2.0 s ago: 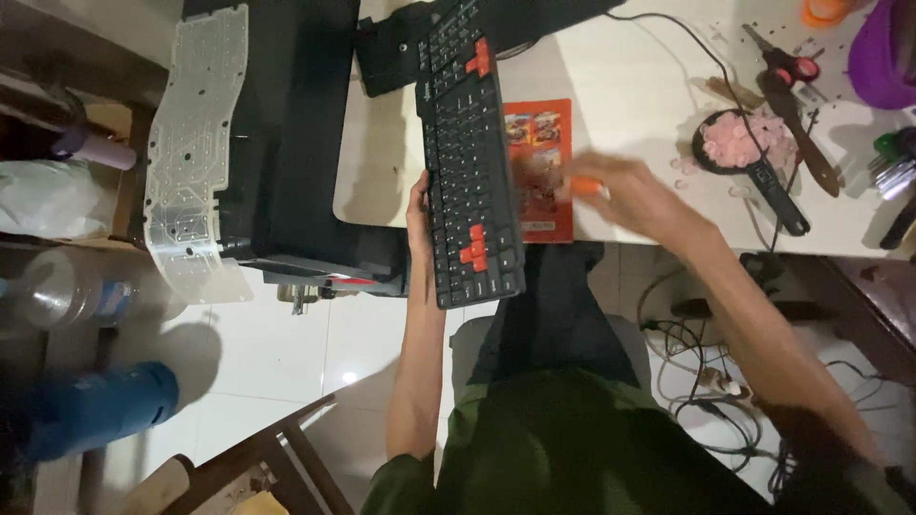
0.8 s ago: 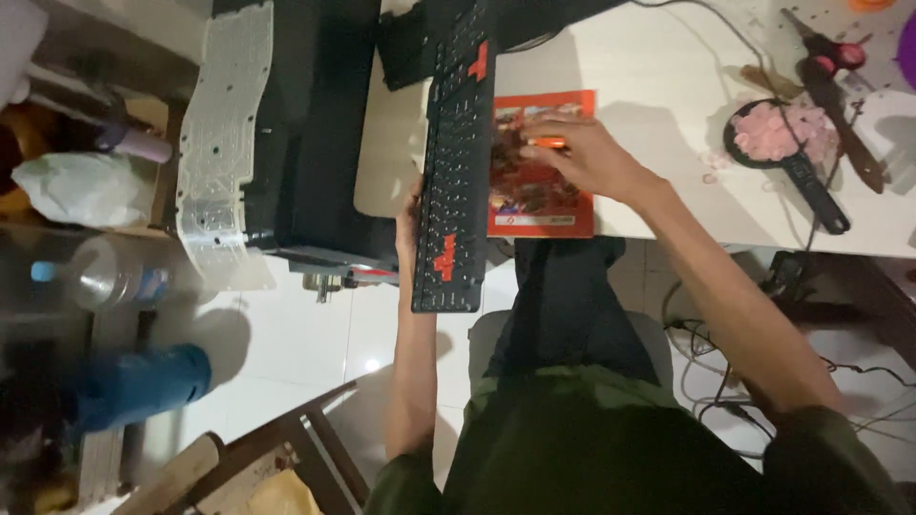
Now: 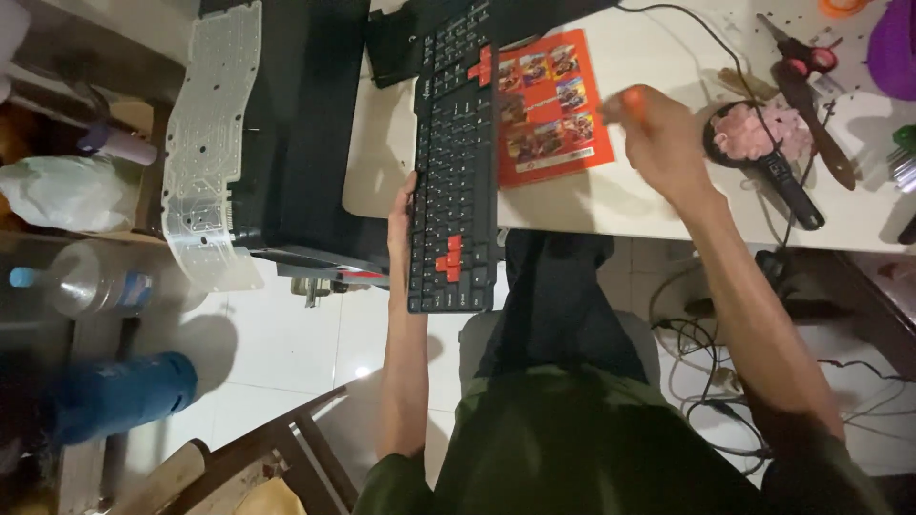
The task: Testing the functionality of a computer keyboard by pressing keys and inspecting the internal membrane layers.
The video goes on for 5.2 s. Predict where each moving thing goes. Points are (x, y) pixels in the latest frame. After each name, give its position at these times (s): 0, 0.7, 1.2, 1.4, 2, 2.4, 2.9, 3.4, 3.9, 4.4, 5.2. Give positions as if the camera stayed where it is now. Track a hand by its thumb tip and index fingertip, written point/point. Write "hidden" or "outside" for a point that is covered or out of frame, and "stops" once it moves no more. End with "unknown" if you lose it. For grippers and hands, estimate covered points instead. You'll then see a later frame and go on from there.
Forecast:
black keyboard with red keys: (455, 160) (485, 163) (520, 152) (514, 154) (489, 179) (509, 169) (625, 113) (604, 85) (502, 141) (493, 153) (490, 155)
paintbrush with orange-tipped handle: (627, 107) (601, 219) (588, 269) (581, 270) (638, 90) stops
orange booklet: (547, 109) (429, 190) stops
small green circuit board: hidden hidden hidden hidden hidden hidden hidden (463, 72) (414, 153) (422, 177) (414, 174)
left hand: (416, 181)/(434, 181) (444, 162)/(446, 153) (483, 145)/(477, 133) (482, 140)/(477, 125) (452, 155)/(458, 139) (484, 142)/(486, 126) (499, 148)/(509, 114) (407, 141)/(415, 130) (364, 218)/(379, 208) (392, 243)/(397, 259) (413, 186)/(403, 174)
right hand: (613, 105)/(603, 123) (563, 201)/(574, 223) (550, 240)/(555, 255) (536, 242)/(539, 252) (620, 83)/(637, 29) (493, 332)/(489, 241) (688, 188)/(738, 142) (761, 88)/(764, 61) (611, 67)/(618, 60) (570, 62)/(580, 42) (428, 177)/(420, 159)

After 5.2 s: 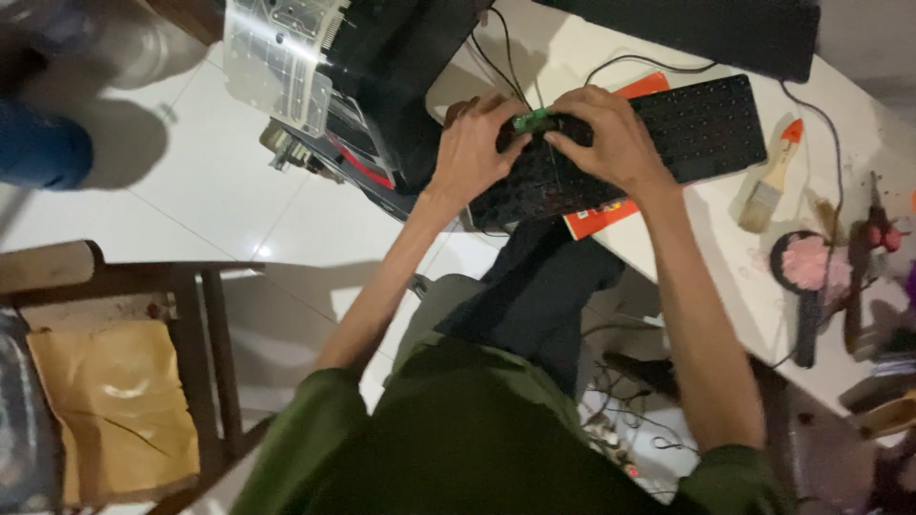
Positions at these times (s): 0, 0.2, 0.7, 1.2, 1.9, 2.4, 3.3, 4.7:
black keyboard with red keys: (618, 153) (547, 161) (624, 158) (625, 154) (625, 154) (625, 154) (629, 152) (621, 155)
small green circuit board: (534, 122) (459, 149) (538, 123) (537, 123) (537, 126) (535, 126) (541, 116) (543, 113)
left hand: (524, 133)/(524, 115) (464, 156)/(456, 138) (527, 127)/(532, 122) (531, 127)/(528, 120) (531, 126)/(507, 126) (522, 131)/(512, 125) (522, 127)/(513, 131) (544, 113)/(525, 121)
right hand: (547, 135)/(549, 111) (473, 157)/(468, 128) (562, 127)/(554, 106) (561, 132)/(553, 109) (561, 132)/(552, 115) (557, 136)/(553, 113) (551, 120)/(550, 94) (585, 139)/(595, 108)

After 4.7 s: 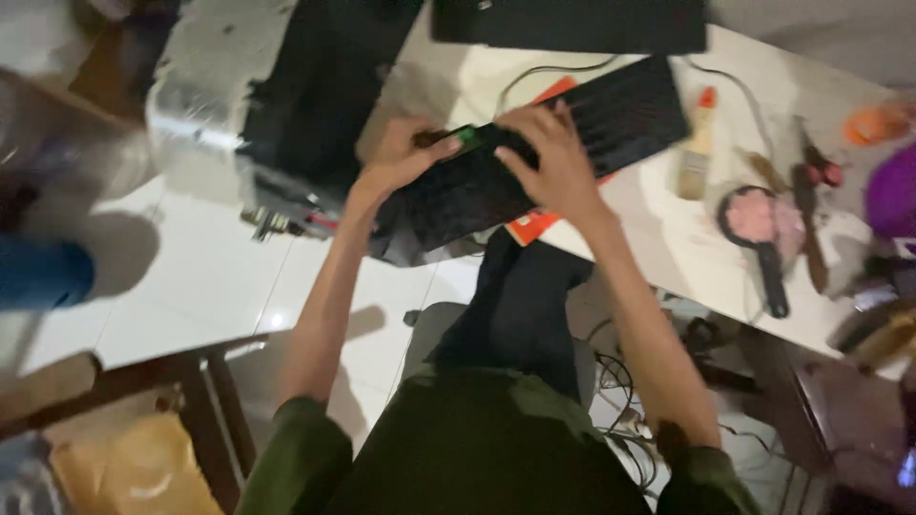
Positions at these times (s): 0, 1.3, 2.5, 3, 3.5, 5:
black keyboard with red keys: (541, 157) (560, 159) stops
clear keyboard membrane sheet: (208, 93) (208, 93) (208, 93) (208, 93) (208, 93) (403, 176)
left hand: (456, 138)/(444, 149) (481, 148)/(466, 138) unknown
right hand: (498, 152)/(497, 123) (624, 174)/(641, 151) (649, 188)/(650, 178) (663, 183)/(670, 167) (649, 187)/(649, 170) (555, 277)/(521, 229)

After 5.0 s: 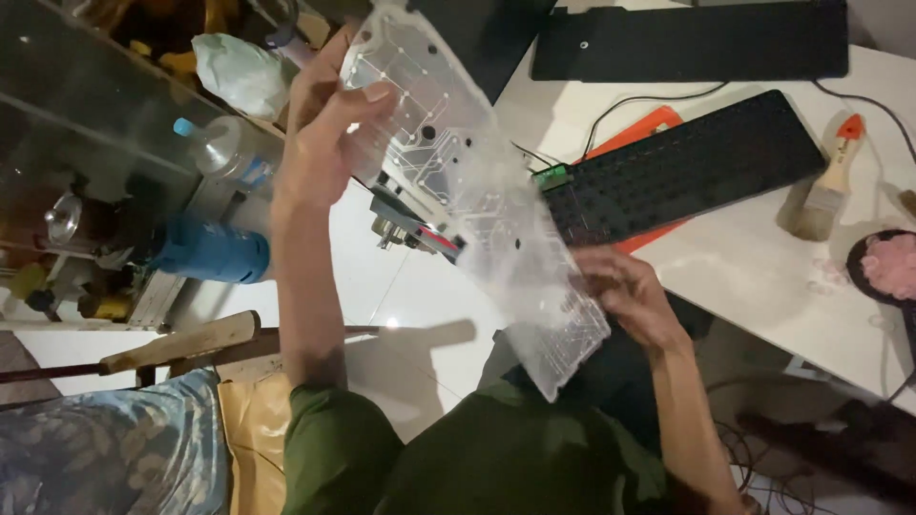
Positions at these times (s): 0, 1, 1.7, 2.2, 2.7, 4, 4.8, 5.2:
clear keyboard membrane sheet: (472, 193) (490, 287) (600, 274) (619, 264) (560, 197) (580, 288) (627, 224) (641, 178)
left hand: (380, 91)/(384, 37) (394, 198)/(398, 193) (553, 246)/(556, 192) (608, 254)/(617, 240) (567, 144)/(568, 128) (440, 213)/(445, 240) (486, 241)/(490, 242) (485, 214)/(490, 206)
right hand: (602, 295)/(578, 248) (618, 373)/(608, 367) (593, 309)/(593, 317) (620, 312)/(623, 343) (628, 335)/(624, 320) (729, 316)/(743, 327) (779, 194)/(797, 196) (804, 126)/(816, 126)

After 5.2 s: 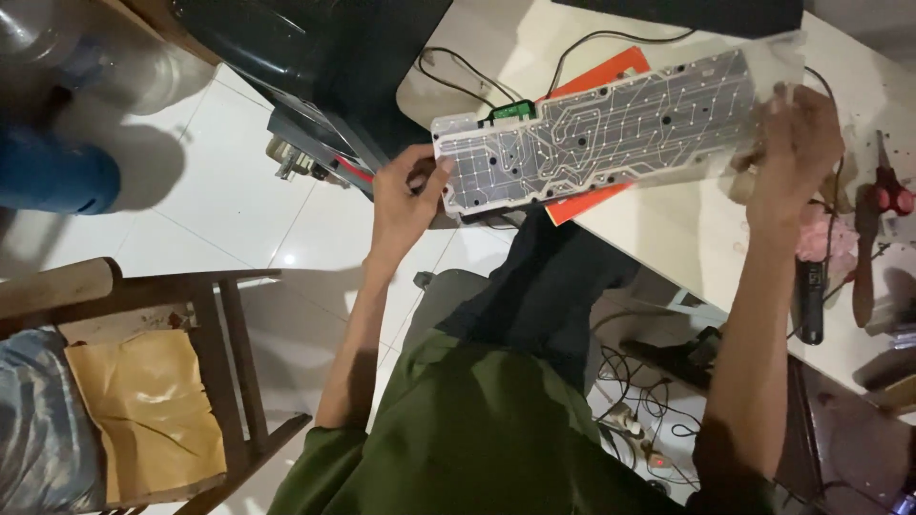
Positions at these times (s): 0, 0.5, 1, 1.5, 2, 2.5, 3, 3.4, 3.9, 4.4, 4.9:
clear keyboard membrane sheet: (608, 132) (597, 135) (603, 134) (609, 128) (610, 130) (613, 124) (647, 125) (674, 201) (660, 160) (651, 157) (585, 192)
left hand: (449, 160)/(453, 150) (451, 178)/(443, 150) (460, 182)/(445, 148) (466, 180)/(447, 149) (474, 177)/(459, 147) (499, 184)/(485, 155) (494, 189)/(458, 143) (531, 169)/(477, 90) (511, 93)/(498, 103) (454, 41)/(469, 61) (566, 201)/(572, 185)
right hand: (776, 97)/(780, 98) (745, 102)/(758, 84) (767, 118)/(794, 82) (761, 112)/(765, 88) (758, 115)/(764, 91) (762, 110)/(776, 82) (856, 116)/(844, 111) (855, 255)/(847, 252) (796, 235)/(784, 234) (781, 251)/(771, 249) (618, 304)/(617, 304)

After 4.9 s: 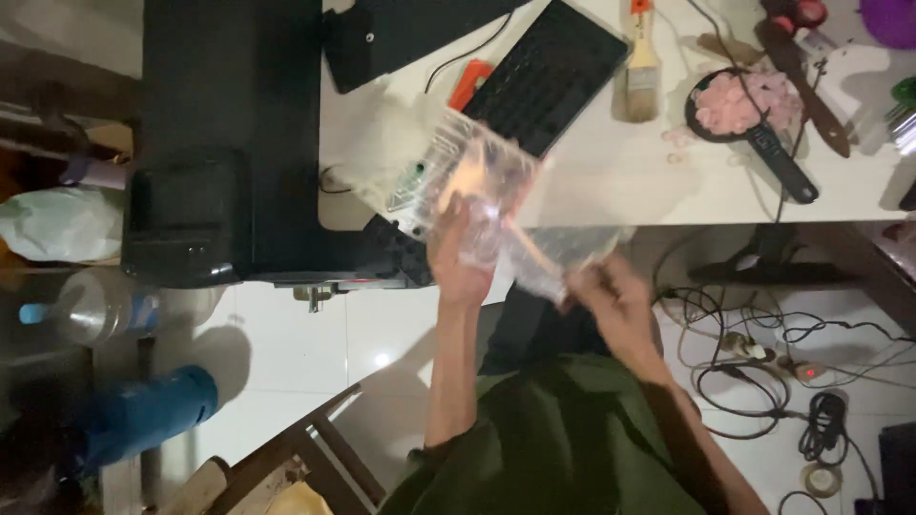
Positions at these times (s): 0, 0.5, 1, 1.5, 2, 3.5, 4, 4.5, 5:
clear keyboard membrane sheet: (479, 200) (446, 293) (384, 304) (593, 299) (606, 273) (398, 306) (409, 299) (424, 249) (480, 124)
left hand: (472, 216)/(469, 200) (421, 305)/(418, 297) (304, 299)/(306, 293) (527, 314)/(546, 285) (536, 294)/(562, 273) (272, 298)/(278, 272) (281, 291)/(290, 263) (305, 255)/(315, 229) (333, 175)/(337, 148)
right hand: (570, 274)/(571, 275) (527, 329)/(522, 321) (524, 354)/(528, 352) (597, 320)/(586, 300) (607, 330)/(611, 303) (573, 345)/(572, 344) (585, 334)/(593, 339) (569, 272)/(586, 287) (645, 120)/(634, 114)

